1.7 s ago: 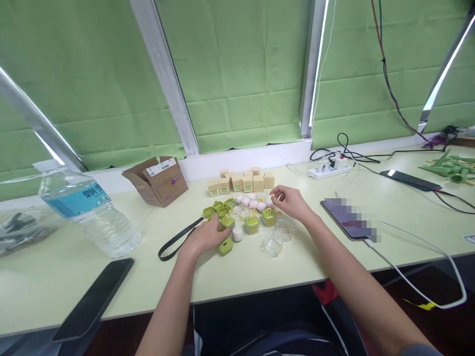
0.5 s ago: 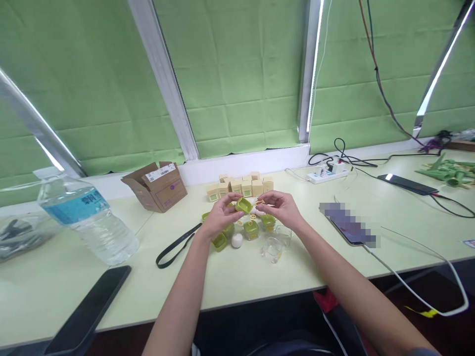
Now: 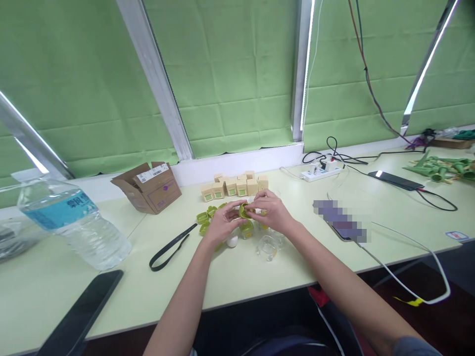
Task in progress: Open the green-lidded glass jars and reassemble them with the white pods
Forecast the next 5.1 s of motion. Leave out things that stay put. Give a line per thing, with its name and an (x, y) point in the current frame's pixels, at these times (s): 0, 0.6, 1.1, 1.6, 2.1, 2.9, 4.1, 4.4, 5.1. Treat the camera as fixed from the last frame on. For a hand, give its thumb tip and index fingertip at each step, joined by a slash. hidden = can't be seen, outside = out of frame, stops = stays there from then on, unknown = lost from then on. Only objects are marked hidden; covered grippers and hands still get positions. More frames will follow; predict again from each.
green square lid: (243, 211) (245, 212) (248, 211) (250, 211) (248, 210) (228, 202) (234, 203) stops
left hand: (248, 221)/(247, 202) (248, 222)/(249, 203) (247, 214)/(247, 201) (245, 215)/(246, 201) (249, 217)/(248, 202) (236, 207)/(228, 195) (241, 211)/(235, 195) stops
right hand: (248, 213)/(245, 211) (249, 215)/(250, 219) (248, 210)/(247, 212) (250, 209)/(246, 210) (250, 208)/(248, 208) (248, 210)/(247, 205) (244, 206)/(242, 197) stops

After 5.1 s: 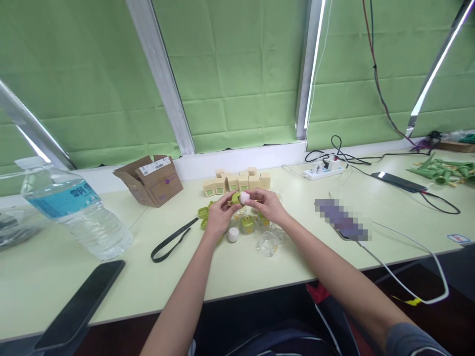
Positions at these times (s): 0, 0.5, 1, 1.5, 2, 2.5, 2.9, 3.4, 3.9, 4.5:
left hand: (242, 206)/(236, 191) (241, 205)/(236, 191) (241, 205)/(236, 190) (242, 205)/(236, 191) (239, 202)/(236, 193) (237, 200)/(239, 194) (238, 199)/(240, 194) (237, 200)/(240, 194) (236, 198)/(239, 194) (242, 203)/(236, 192)

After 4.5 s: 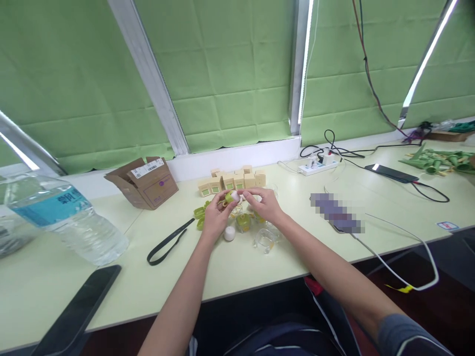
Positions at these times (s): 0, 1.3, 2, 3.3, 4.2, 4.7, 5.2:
green square lid: (229, 198) (236, 201) (236, 202) (273, 196) hidden hidden hidden
green square lid: (213, 239) (213, 239) (213, 239) (213, 239) (213, 239) (207, 233) (236, 196)
white pod: (235, 196) (242, 201) (242, 205) hidden hidden hidden hidden
small clear glass jar: hidden (256, 201) (246, 205) (274, 202) hidden hidden hidden
small gold ring pin: hidden hidden hidden hidden hidden (258, 196) (249, 194)
left hand: (237, 202)/(231, 191) (241, 206)/(236, 193) (243, 209)/(238, 194) (234, 206)/(239, 203) (206, 216)/(208, 211) (214, 238)/(209, 236) (242, 201)/(238, 188)
right hand: (244, 195)/(238, 193) (249, 209)/(243, 187) (241, 205)/(237, 194) (274, 202)/(276, 195) (273, 213)/(272, 214) (261, 193)/(263, 194) (252, 194)/(253, 192)

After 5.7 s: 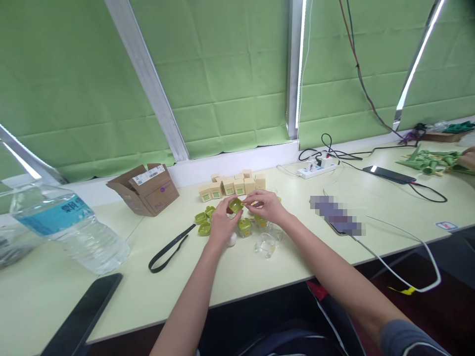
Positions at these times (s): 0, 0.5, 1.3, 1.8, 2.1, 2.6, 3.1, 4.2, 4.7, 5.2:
right hand: (247, 206)/(243, 205) (248, 205)/(242, 204) (246, 208)/(246, 214) (245, 210)/(246, 216) (242, 207)/(239, 206) (246, 201)/(243, 203) (248, 203)/(251, 209) (251, 206)/(252, 207) (254, 212)/(252, 205) (245, 202)/(246, 194)

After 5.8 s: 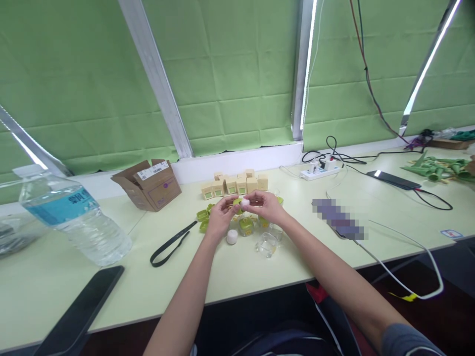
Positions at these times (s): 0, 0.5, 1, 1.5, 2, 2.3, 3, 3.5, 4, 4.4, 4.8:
green square lid: (237, 203) (238, 201) (235, 204) (236, 207) (237, 204) (230, 202) (227, 206) (231, 200) (240, 203) (243, 202) (248, 199)
white pod: (245, 203) (245, 203) (242, 204) (242, 207) (243, 202) (238, 200) (235, 203) (237, 198) (247, 205) (248, 203) hidden
small clear glass jar: hidden hidden (276, 193) (276, 193) (276, 193) (271, 194) (261, 198) (249, 202) stops
left hand: (241, 205)/(238, 198) (242, 205)/(239, 195) (239, 204)/(239, 199) (235, 203)/(240, 198) (246, 209)/(242, 196) (241, 206)/(232, 194) (237, 205)/(236, 198) (239, 205)/(232, 193) (242, 209)/(239, 196) (241, 206)/(241, 200) (230, 201)/(233, 193)
right hand: (244, 209)/(244, 201) (242, 209)/(242, 197) (240, 211)/(237, 199) (242, 210)/(237, 202) (244, 206)/(241, 195) (260, 191)/(255, 191) (254, 201)/(256, 190) (246, 210)/(242, 189) (246, 211)/(241, 196) (245, 212)/(241, 194) (248, 208)/(244, 193)

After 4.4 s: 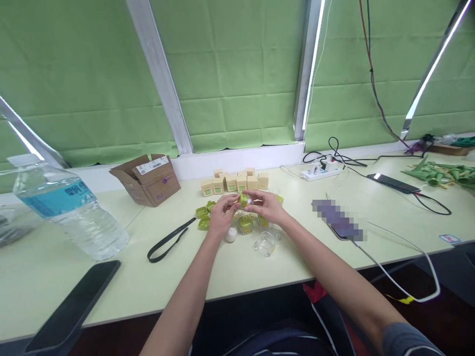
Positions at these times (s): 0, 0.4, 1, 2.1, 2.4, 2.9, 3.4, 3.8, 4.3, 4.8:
green square lid: (203, 223) (203, 223) (203, 223) (201, 222) (225, 200) (241, 202) (244, 206) (243, 205) (245, 201) (248, 202)
left hand: (241, 204)/(241, 198) (230, 199)/(233, 191) (224, 204)/(230, 204) (204, 225)/(203, 225) (233, 204)/(228, 195) (243, 210)/(245, 193) (247, 212)/(248, 200) (247, 211)/(248, 199) (249, 208)/(247, 194) (246, 203)/(244, 205)
right hand: (245, 211)/(242, 192) (248, 207)/(245, 191) (249, 209)/(251, 199) (252, 206)/(251, 208) (249, 200)/(249, 195) (247, 205)/(244, 205) (249, 207)/(248, 210) (245, 206)/(243, 209) (251, 198)/(249, 195) (251, 199)/(248, 202)

